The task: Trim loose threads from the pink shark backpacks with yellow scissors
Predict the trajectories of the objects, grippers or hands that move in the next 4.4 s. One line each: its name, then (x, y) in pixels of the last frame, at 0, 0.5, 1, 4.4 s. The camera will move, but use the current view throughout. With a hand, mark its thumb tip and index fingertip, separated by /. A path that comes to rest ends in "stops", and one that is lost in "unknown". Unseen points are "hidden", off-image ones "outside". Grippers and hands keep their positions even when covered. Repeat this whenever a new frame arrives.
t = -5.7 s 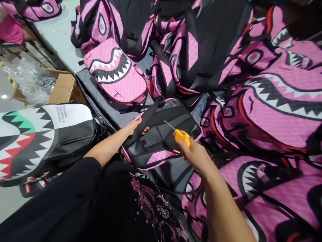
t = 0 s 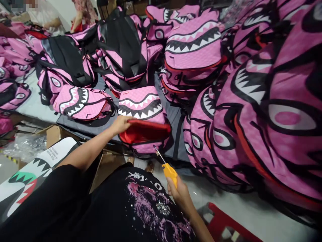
yellow-handled tool: (170, 173) (150, 146) (136, 128) hidden
pink shark backpack with black back: (144, 121) (139, 110) (132, 101) (148, 119)
left hand: (132, 125)/(132, 124) (138, 109)/(137, 114) (125, 88)/(123, 98) (134, 118)/(135, 120)

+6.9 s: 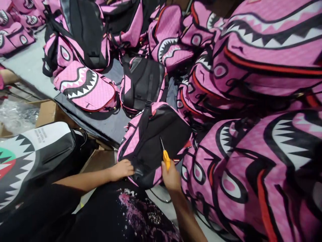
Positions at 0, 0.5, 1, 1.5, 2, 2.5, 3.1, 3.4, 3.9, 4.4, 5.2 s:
yellow-handled tool: (166, 159) (172, 146) (156, 145) (175, 153) (190, 159) (192, 180) (156, 181) (156, 180) (161, 185) (166, 173) (167, 189)
pink shark backpack with black back: (155, 145) (151, 137) (148, 140) (149, 138) (158, 135) (162, 136) (165, 132) (163, 136) (168, 138) (169, 138) (171, 139)
left hand: (134, 175)/(137, 174) (133, 147)/(131, 134) (125, 135)/(130, 138) (149, 145)/(149, 132) (161, 172)/(167, 154) (161, 156)/(164, 149) (162, 160)/(166, 151) (135, 140)/(134, 142) (139, 139)/(142, 144) (141, 136)/(146, 144) (135, 135)/(141, 144)
right hand: (164, 163)/(166, 161) (168, 149)/(173, 150) (157, 150)/(162, 150) (175, 156)/(182, 155) (194, 162)/(200, 163) (196, 183)/(200, 183) (156, 191)/(158, 189) (160, 192)/(162, 186) (160, 194)/(164, 186) (164, 182)/(171, 177) (163, 198)/(165, 198)

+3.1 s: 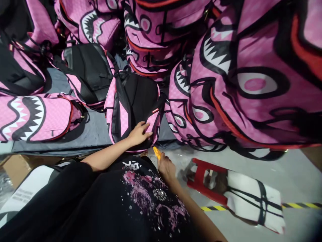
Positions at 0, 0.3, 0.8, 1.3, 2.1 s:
yellow-handled tool: (157, 153) (157, 152) (162, 153) (160, 141) (168, 153)
pink shark backpack with black back: (134, 111) (135, 115) (138, 113) (139, 112) (140, 111)
left hand: (149, 134)/(148, 125) (118, 134)/(119, 136) (122, 132)/(126, 133) (122, 128)/(131, 131) (115, 130)/(126, 134)
right hand: (161, 160)/(162, 158) (164, 159)/(164, 153) (166, 160)/(165, 151) (163, 149)/(166, 141) (169, 161)/(171, 159)

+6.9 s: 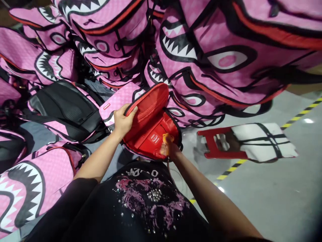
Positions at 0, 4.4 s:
pink shark backpack with black back: (143, 121) (46, 2)
left hand: (137, 107)/(135, 110) (68, 3)/(66, 6)

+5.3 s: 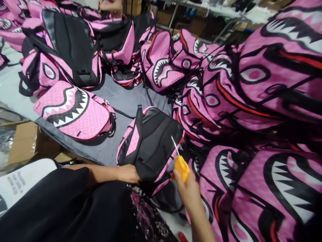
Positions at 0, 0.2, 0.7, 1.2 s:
yellow-handled tool: (181, 167) (173, 152) (161, 161) (162, 174)
pink shark backpack with black back: (152, 143) (150, 154) (146, 166) (142, 164)
right hand: (176, 169)/(179, 165) (171, 156)/(175, 155) (161, 166)/(163, 161) (164, 179)/(166, 173)

